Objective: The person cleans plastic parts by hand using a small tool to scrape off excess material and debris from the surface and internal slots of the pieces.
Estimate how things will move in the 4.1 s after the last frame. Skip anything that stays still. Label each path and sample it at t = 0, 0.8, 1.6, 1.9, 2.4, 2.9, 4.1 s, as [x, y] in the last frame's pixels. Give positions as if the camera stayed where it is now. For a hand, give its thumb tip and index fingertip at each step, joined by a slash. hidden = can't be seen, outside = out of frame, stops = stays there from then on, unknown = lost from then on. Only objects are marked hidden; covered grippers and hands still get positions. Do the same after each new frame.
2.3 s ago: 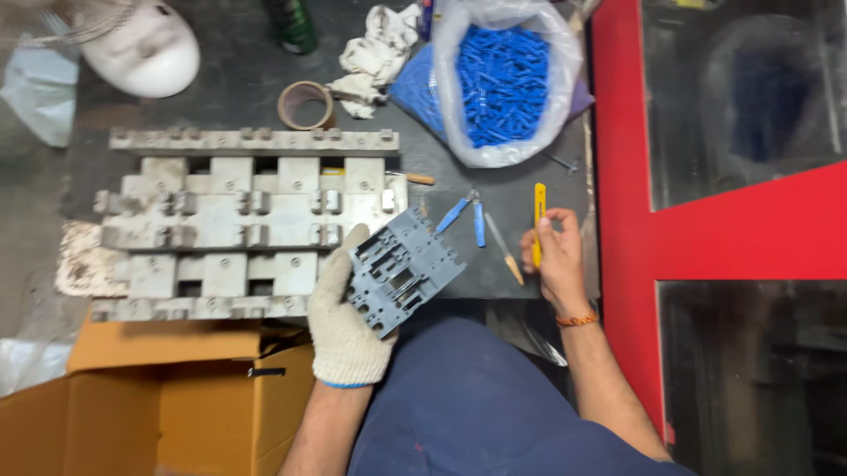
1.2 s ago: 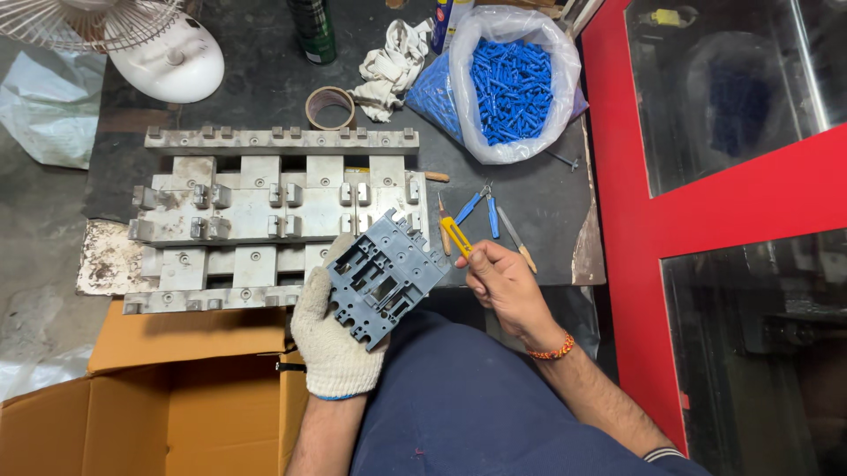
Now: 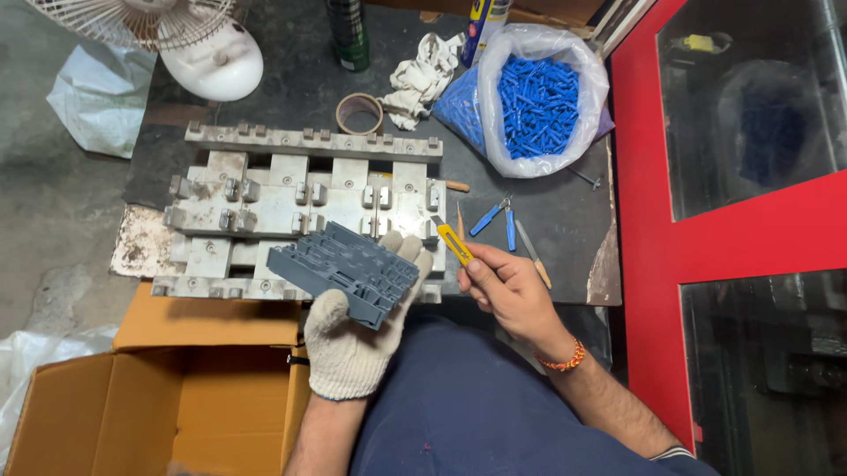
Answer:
yellow utility knife: [455, 245] [429, 268] [428, 274] [425, 270] [421, 281] [423, 279] [455, 261]
left hand: [334, 287]/[383, 238] [320, 291]/[357, 251] [320, 289]/[364, 241] [319, 288]/[366, 236] [310, 283]/[354, 244] [314, 282]/[354, 246] [314, 292]/[372, 246]
right hand: [472, 264]/[452, 244] [433, 276]/[438, 263] [434, 281]/[436, 272] [431, 279]/[435, 269] [431, 289]/[432, 277] [432, 288]/[429, 275] [467, 270]/[454, 252]

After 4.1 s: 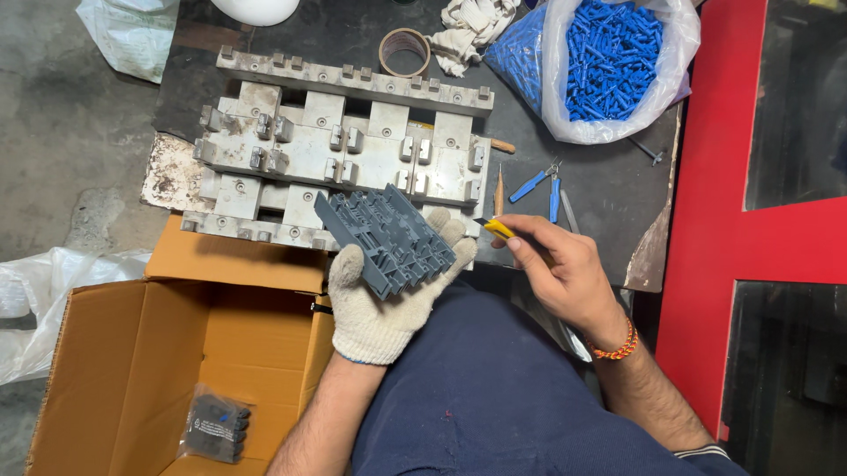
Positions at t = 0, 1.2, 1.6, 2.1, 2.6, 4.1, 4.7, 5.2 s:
gray plastic breaker housing: [386, 239] [366, 244] [362, 240] [404, 297] [412, 300] [379, 281] [390, 293] [387, 257]
yellow utility knife: [500, 230] [521, 223] [506, 235] [428, 275] [423, 281] [419, 290] [428, 298] [467, 275]
left hand: [349, 252]/[411, 205] [309, 252]/[357, 221] [322, 243]/[381, 203] [369, 246]/[419, 255] [381, 256]/[428, 265] [424, 349]/[408, 298] [430, 359]/[416, 302] [423, 329]/[408, 235]
right hand: [512, 241]/[499, 220] [531, 235]/[522, 217] [517, 246]/[505, 226] [469, 281]/[440, 267] [463, 286]/[437, 276] [440, 309]/[439, 292] [449, 319]/[449, 301] [481, 286]/[480, 268]

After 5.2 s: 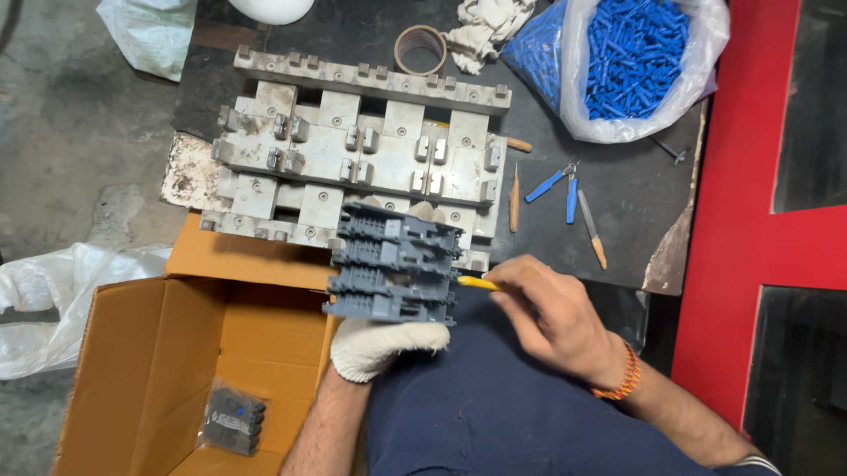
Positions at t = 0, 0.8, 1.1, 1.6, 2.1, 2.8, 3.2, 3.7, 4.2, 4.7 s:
gray plastic breaker housing: [396, 264] [463, 214] [473, 207] [451, 204] [418, 204] [398, 211] [411, 216] [423, 223] [444, 209] [402, 151]
yellow utility knife: [478, 283] [618, 214] [620, 208] [613, 209] stops
short wooden-handled pick: [519, 144] [519, 144] [519, 144] [519, 144] [519, 144] [541, 176] [507, 261] [487, 257] [486, 250] [541, 188]
left hand: [432, 339]/[417, 241] [474, 247]/[467, 219] [485, 252]/[475, 206] [419, 209]/[441, 196] [397, 212]/[406, 197] [380, 215]/[386, 199] [395, 219]/[404, 204] [432, 244]/[440, 235] [473, 239]/[441, 210] [377, 142]/[382, 121]
right hand: [491, 293]/[490, 275] [595, 219]/[586, 209] [612, 197]/[624, 200] [531, 215]/[538, 202] [514, 216]/[525, 202] [545, 186]/[539, 182] [497, 268]/[492, 256] [497, 272]/[499, 264] [485, 257]/[493, 261] [558, 202]/[534, 214]

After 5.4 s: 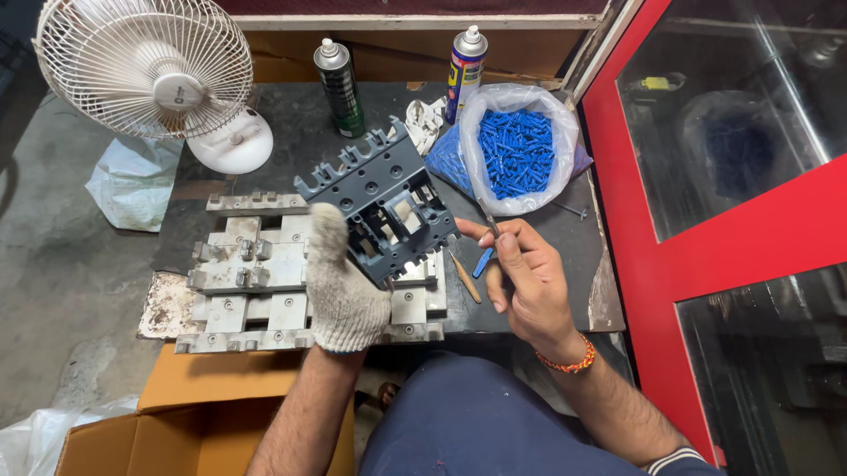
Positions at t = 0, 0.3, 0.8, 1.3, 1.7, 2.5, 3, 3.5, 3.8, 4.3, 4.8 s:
gray plastic breaker housing: [379, 205] [391, 242] [402, 291] [397, 301] [388, 312] [388, 296] [401, 286] [414, 298] [402, 300] [374, 297] [375, 295]
long wooden-handled scraper: [464, 276] [464, 276] [464, 276] [464, 276] [464, 276] [464, 276] [464, 276] [464, 276] [465, 260] [466, 280] [442, 304]
short wooden-handled pick: [494, 227] [493, 253] [487, 258] [462, 237] [445, 224] stops
small blue plastic pin: hidden hidden hidden hidden hidden [513, 166] [440, 285] [449, 308] [439, 302] [412, 295] [412, 293]
left hand: [379, 232]/[363, 198] [397, 266]/[392, 228] [407, 307]/[401, 275] [402, 316]/[394, 289] [398, 339]/[395, 315] [382, 305]/[384, 288] [400, 292]/[396, 274] [415, 307]/[422, 292] [409, 313]/[407, 294] [373, 303]/[375, 287] [383, 309]/[377, 291]
right hand: [511, 236]/[489, 246] [511, 257]/[490, 272] [499, 268]/[488, 275] [449, 229]/[453, 214] [498, 167]/[499, 163] [517, 156]/[512, 152] [453, 282]/[454, 282] [456, 308]/[452, 302] [472, 264]/[476, 260] [474, 283]/[469, 280] [452, 309]/[445, 297]

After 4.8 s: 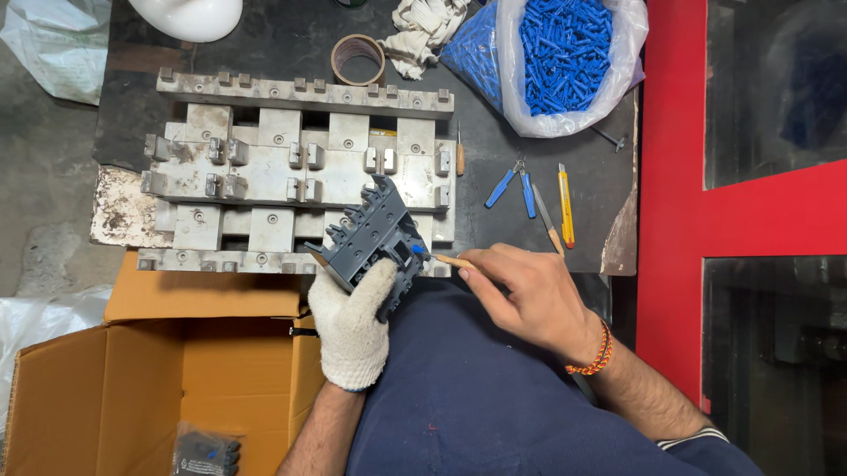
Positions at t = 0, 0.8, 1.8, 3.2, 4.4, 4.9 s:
gray plastic breaker housing: [371, 247] [416, 264] [434, 221] [474, 198] [434, 211] [414, 211]
yellow utility knife: [565, 205] [565, 205] [565, 205] [565, 205] [564, 160] [530, 204]
long wooden-handled scraper: [453, 262] [472, 271] hidden hidden [460, 182] [460, 182]
small blue plastic pin: [417, 247] hidden [472, 232] hidden [439, 175] [415, 168]
left hand: [381, 266]/[373, 240] [423, 288]/[414, 239] [451, 244]/[440, 212] [453, 212]/[472, 214] [416, 219]/[427, 191] [432, 255]/[418, 232]
right hand: [467, 273]/[458, 257] [477, 263]/[468, 289] [484, 228]/[459, 242] [527, 194]/[497, 200] [555, 162]/[570, 159] [531, 210]/[518, 199]

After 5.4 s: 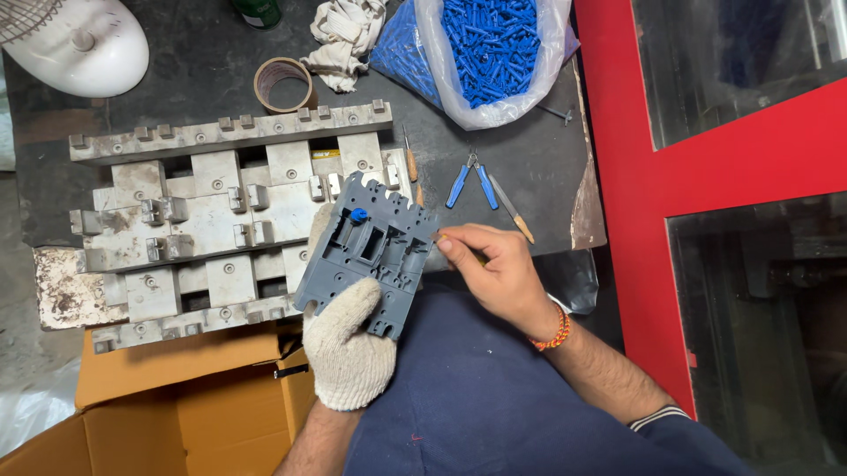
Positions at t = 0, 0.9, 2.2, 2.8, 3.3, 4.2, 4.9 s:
gray plastic breaker housing: [368, 257] [358, 251] [421, 289] [424, 282] [433, 241] [433, 235] [392, 126]
yellow utility knife: [477, 240] [449, 290] [516, 171] [524, 190] stops
small blue plastic pin: [359, 216] [355, 210] [459, 297] [468, 297] [432, 222] hidden hidden
left hand: [392, 309]/[375, 288] [376, 292]/[368, 274] [430, 328]/[453, 325] [440, 326]/[455, 334] [399, 258]/[404, 231] [420, 211]/[406, 172] [384, 93]/[350, 69]
right hand: [442, 240]/[435, 236] [452, 292]/[447, 286] [507, 204]/[519, 173] [495, 265]/[453, 239] [509, 230]/[454, 206] [502, 205]/[479, 207] [463, 218]/[468, 220]

